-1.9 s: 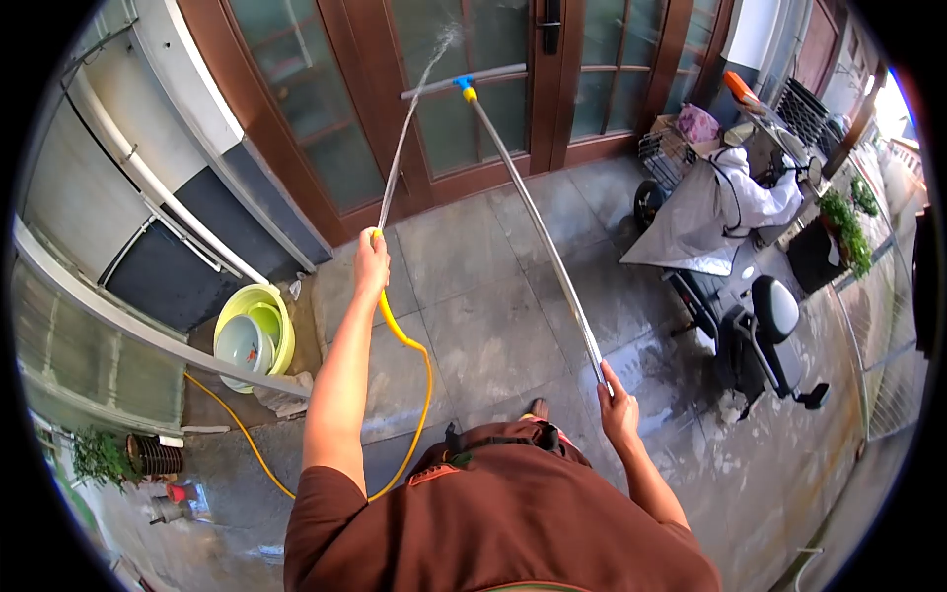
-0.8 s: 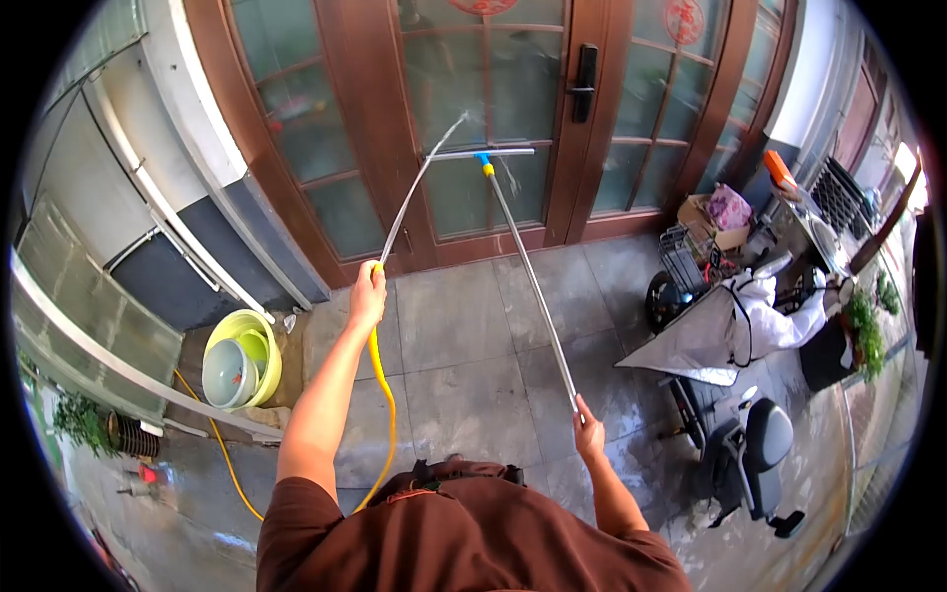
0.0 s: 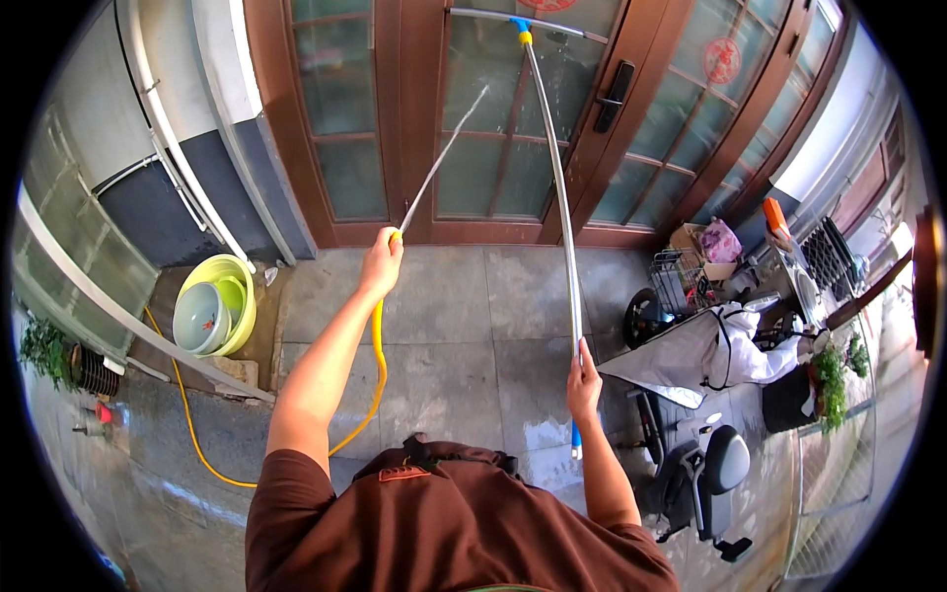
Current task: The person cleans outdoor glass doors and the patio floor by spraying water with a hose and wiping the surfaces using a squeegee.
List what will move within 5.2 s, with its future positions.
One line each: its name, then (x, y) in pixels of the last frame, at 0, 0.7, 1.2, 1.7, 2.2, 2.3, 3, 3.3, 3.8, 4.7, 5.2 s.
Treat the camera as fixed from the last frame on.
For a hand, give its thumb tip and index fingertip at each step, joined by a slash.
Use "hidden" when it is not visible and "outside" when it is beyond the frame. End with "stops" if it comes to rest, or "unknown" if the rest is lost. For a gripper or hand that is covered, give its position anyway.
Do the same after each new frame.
yellow garden hose: (379, 355) (384, 348) (389, 354) (389, 363) (381, 367) (378, 367) (348, 342) (338, 342) (347, 373) (342, 379) (348, 384)
long-handled squeegee: (565, 215) (552, 259) (575, 242) (565, 245) (534, 294) (535, 294) (561, 214) (520, 186) (459, 257) (463, 234) (479, 297)
left hand: (397, 239)/(395, 233) (411, 250)/(407, 244) (412, 253)/(410, 248) (404, 264)/(401, 259) (394, 270)/(391, 265) (387, 270)/(386, 266) (336, 218)/(335, 216) (325, 212)/(323, 209) (330, 265)/(330, 265) (326, 276)/(324, 275) (336, 288)/(335, 285)
right hand: (575, 360)/(582, 341) (575, 400)/(581, 384) (594, 386)/(601, 369) (581, 386)/(589, 368) (566, 393)/(572, 380) (568, 395)/(572, 382) (580, 375)/(587, 354) (548, 336)/(556, 311) (513, 399)/(516, 377) (511, 386)/(514, 366) (527, 393)/(529, 381)

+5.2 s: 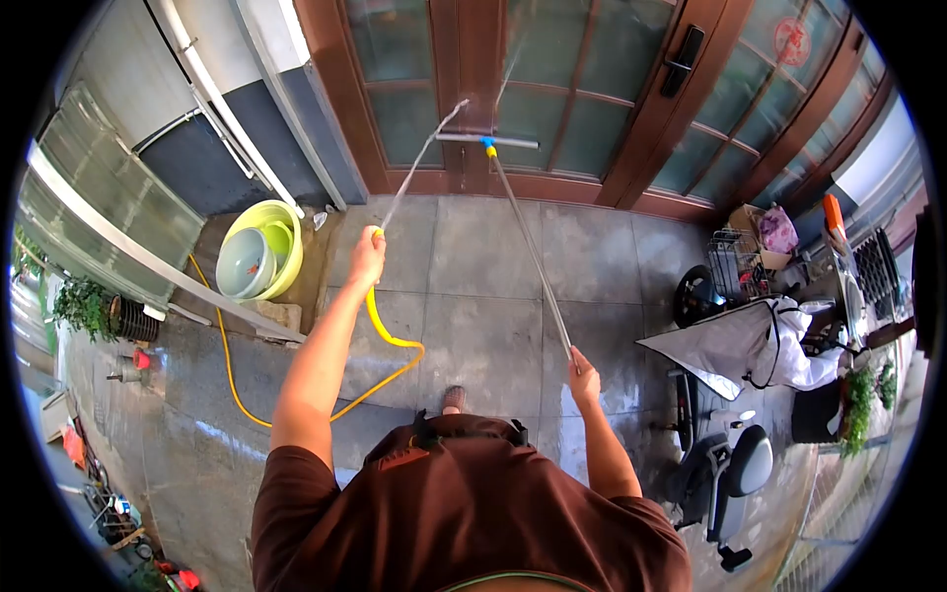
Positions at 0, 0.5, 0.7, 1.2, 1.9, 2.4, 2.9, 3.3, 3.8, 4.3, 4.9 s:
yellow garden hose: (388, 337) (397, 331) (396, 336) (275, 433) (383, 321) (361, 323) (356, 335) (350, 378) (376, 373) (369, 340) (348, 346)
long-handled squeegee: (534, 255) (561, 189) (554, 157) (479, 224) (531, 111) (472, 184) (521, 123) (481, 118) (468, 124) (468, 139) (472, 121)
left hand: (383, 237)/(382, 234) (402, 226)/(397, 219) (400, 223)/(395, 218) (388, 219)/(380, 218) (364, 198)/(358, 196) (307, 227)/(300, 225) (297, 271)/(289, 261) (285, 327)/(280, 317) (344, 264)/(338, 259) (345, 246)/(338, 240) (320, 215)/(311, 205)
right hand: (573, 362)/(576, 349) (605, 333)/(610, 311) (597, 291)/(601, 265) (556, 337)/(557, 319) (576, 267)/(581, 239) (547, 326)/(549, 307) (572, 287)/(577, 261) (548, 280)/(550, 254) (539, 283)/(541, 259) (541, 303)/(544, 278) (550, 297)/(554, 277)

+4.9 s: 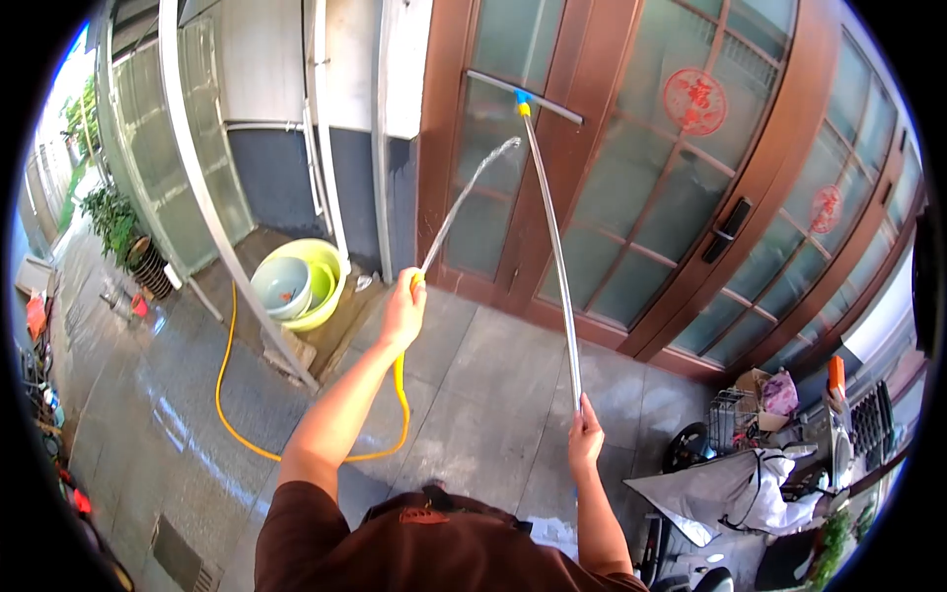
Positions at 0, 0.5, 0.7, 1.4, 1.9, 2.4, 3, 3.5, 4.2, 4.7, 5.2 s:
yellow garden hose: (402, 400) (380, 362) (380, 368) (396, 397) (397, 427) (387, 378) (381, 375) (382, 405) (402, 423) (400, 409) (419, 401)
long-handled squeegee: (558, 255) (590, 158) (562, 225) (577, 234) (532, 303) (551, 265) (537, 209) (505, 293) (492, 338) (485, 330) (541, 373)
left hand: (422, 284)/(417, 273) (405, 225)/(400, 212) (405, 240)/(400, 227) (414, 297)/(409, 289) (404, 334)/(400, 330) (382, 281)/(379, 274) (378, 274)/(374, 269) (385, 317)/(382, 312) (415, 348)/(412, 346) (417, 344)/(415, 343) (454, 347)/(453, 345)
right hand: (577, 413)/(585, 398) (596, 326)/(608, 305) (573, 392)/(584, 374) (580, 365)/(590, 344) (552, 438)/(560, 421) (567, 417)/(575, 399) (558, 325)/(566, 304) (540, 415)/(545, 397) (521, 405)/(527, 394) (509, 404)/(515, 398) (552, 436)/(556, 431)

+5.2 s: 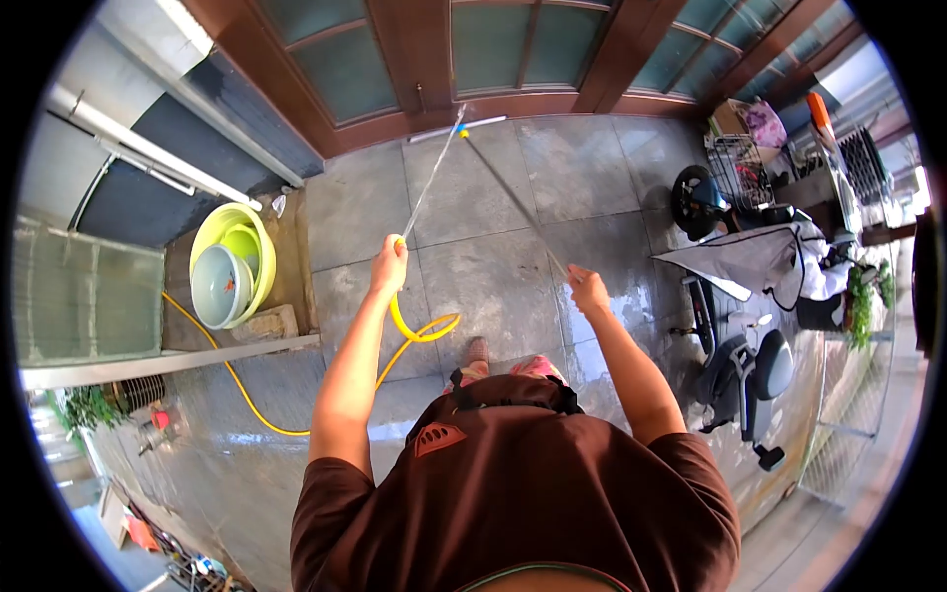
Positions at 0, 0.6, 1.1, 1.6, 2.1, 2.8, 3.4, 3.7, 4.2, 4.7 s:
yellow garden hose: (410, 334) (507, 271) (529, 269) (548, 222) (575, 222) (591, 213) (592, 216) (586, 214) (586, 208) (437, 247)
long-handled squeegee: (519, 204) (640, 186) (710, 175) (718, 155) (708, 207) (768, 177) (761, 189) (748, 176) (709, 163) (682, 154)
left hand: (404, 246)/(401, 243) (528, 172)/(524, 163) (522, 160)/(514, 157) (550, 102)/(542, 96) (607, 131)/(601, 126) (625, 135)/(619, 133) (626, 144)/(620, 142) (617, 147)/(611, 144) (624, 145)/(618, 139) (640, 139)/(635, 132)
right hand: (571, 275)/(572, 265) (680, 291)/(680, 279) (751, 306)/(750, 287) (765, 315)/(763, 298) (735, 327)/(737, 314) (786, 293)/(792, 275) (775, 283)/(782, 263) (763, 271)/(769, 253) (728, 232)/(730, 221) (699, 210)/(702, 207)

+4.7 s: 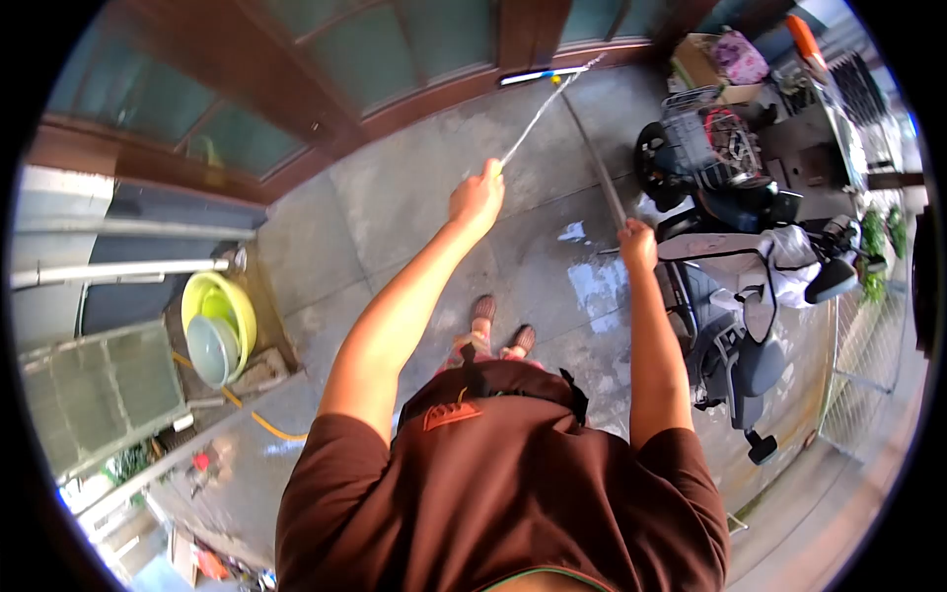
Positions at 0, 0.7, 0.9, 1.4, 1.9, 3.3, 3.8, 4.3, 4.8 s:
yellow garden hose: (263, 422) (473, 267) (481, 260) (486, 267) (475, 265) (490, 264) (496, 246) (501, 262) (501, 248)
long-handled squeegee: (596, 155) (754, 155) (815, 146) (760, 149) (710, 165) (735, 126) (707, 157) (700, 116) (670, 127)
left hand: (501, 179)/(494, 170) (532, 124)/(523, 115) (534, 122)/(527, 111) (553, 92)/(545, 78) (519, 113)/(511, 106) (547, 107)/(539, 96) (560, 104)/(553, 95) (556, 135)/(552, 127) (537, 147)/(535, 140)
right hand: (623, 233)/(630, 223) (747, 333)/(760, 313) (784, 329)/(798, 305) (736, 317)/(751, 296) (698, 313)/(708, 295) (698, 190)/(709, 165) (664, 270)/(684, 228) (663, 175)/(671, 153) (643, 172)/(644, 166)

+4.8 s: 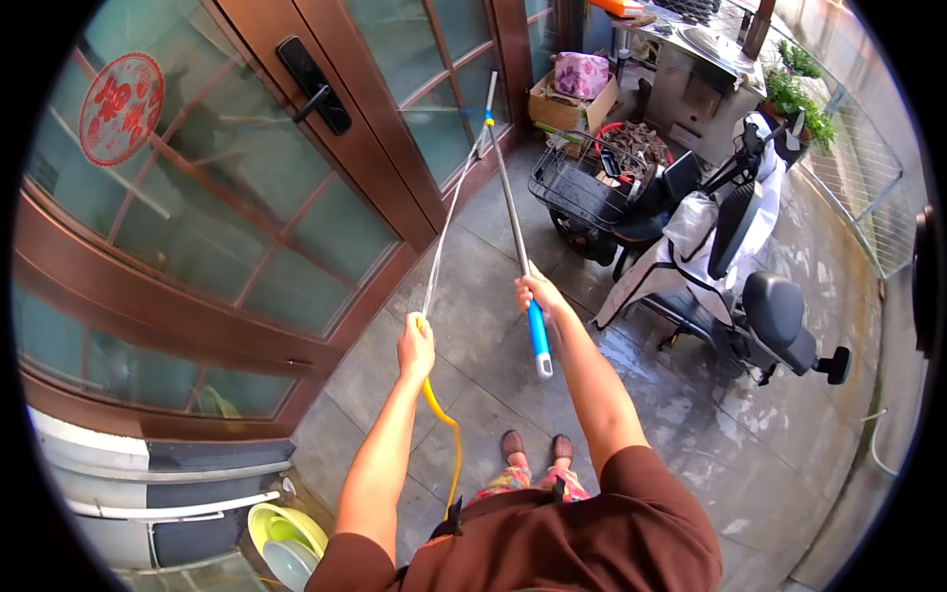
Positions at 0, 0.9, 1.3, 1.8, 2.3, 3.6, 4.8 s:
yellow garden hose: (441, 414) (424, 414) (425, 430) (413, 459) (418, 452) (449, 441) (430, 428)
long-handled squeegee: (515, 225) (507, 255) (532, 183) (510, 223) (514, 235) (516, 325) (510, 311)
left hand: (423, 323)/(420, 318) (399, 320)/(392, 313) (392, 324)/(381, 313) (351, 319)/(344, 310) (375, 350)/(368, 342) (414, 359)/(408, 356) (411, 356)/(406, 354)
right hand: (518, 281)/(516, 275) (562, 425)/(564, 366) (554, 312)/(557, 253) (560, 392)/(564, 330) (543, 360)/(547, 305) (550, 412)/(548, 372) (521, 351)/(519, 339)

